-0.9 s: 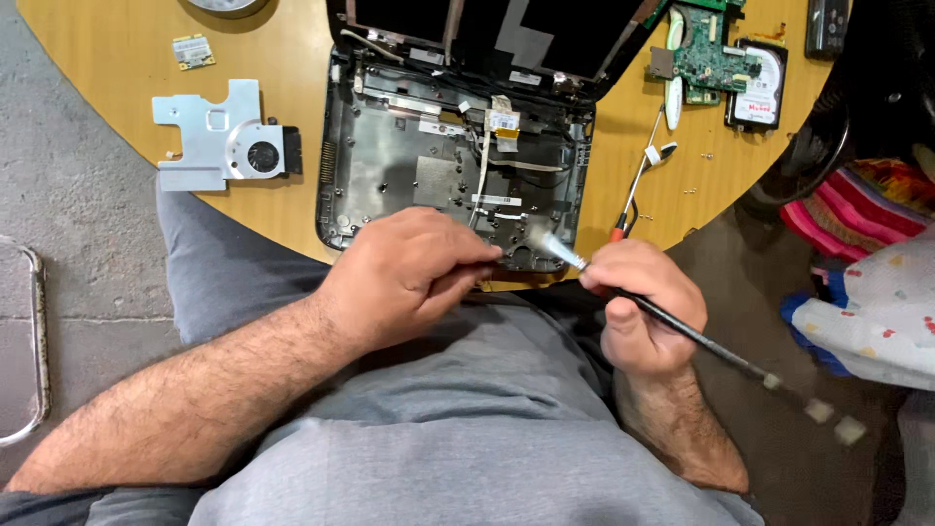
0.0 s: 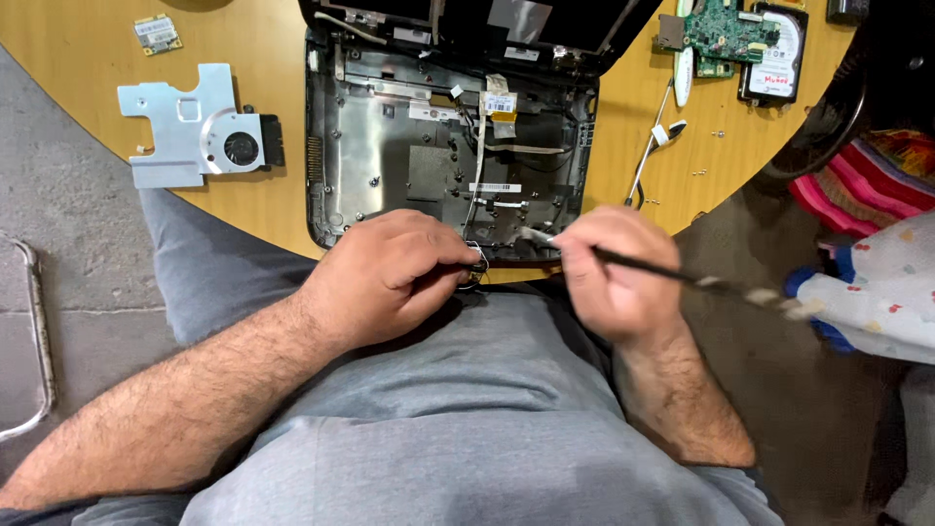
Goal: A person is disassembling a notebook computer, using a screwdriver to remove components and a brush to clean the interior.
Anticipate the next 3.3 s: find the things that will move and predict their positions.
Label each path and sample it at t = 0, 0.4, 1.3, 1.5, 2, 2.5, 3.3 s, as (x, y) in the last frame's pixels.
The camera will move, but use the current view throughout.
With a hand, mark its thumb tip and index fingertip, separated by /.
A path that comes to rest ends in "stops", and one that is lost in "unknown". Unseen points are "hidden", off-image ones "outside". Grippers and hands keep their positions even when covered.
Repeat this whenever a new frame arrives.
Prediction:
long black-handled paintbrush: (662, 272) (742, 267) (662, 245) (688, 273) (593, 295) (623, 281) (572, 261)
small round black speaker with wires: (476, 267) (474, 264) (474, 264) (476, 268) (520, 285) (540, 250) (520, 247)
left hand: (464, 263)/(475, 261) (462, 265)/(472, 264) (462, 262)/(472, 263) (463, 263)/(470, 264) (498, 271)/(515, 289) (518, 266)/(534, 242) (507, 259)/(493, 249)
right hand: (562, 240)/(554, 255) (635, 239)/(602, 236) (567, 229)/(560, 238) (632, 262)/(601, 248) (521, 302)/(555, 260) (555, 259)/(590, 232) (542, 247)/(550, 233)

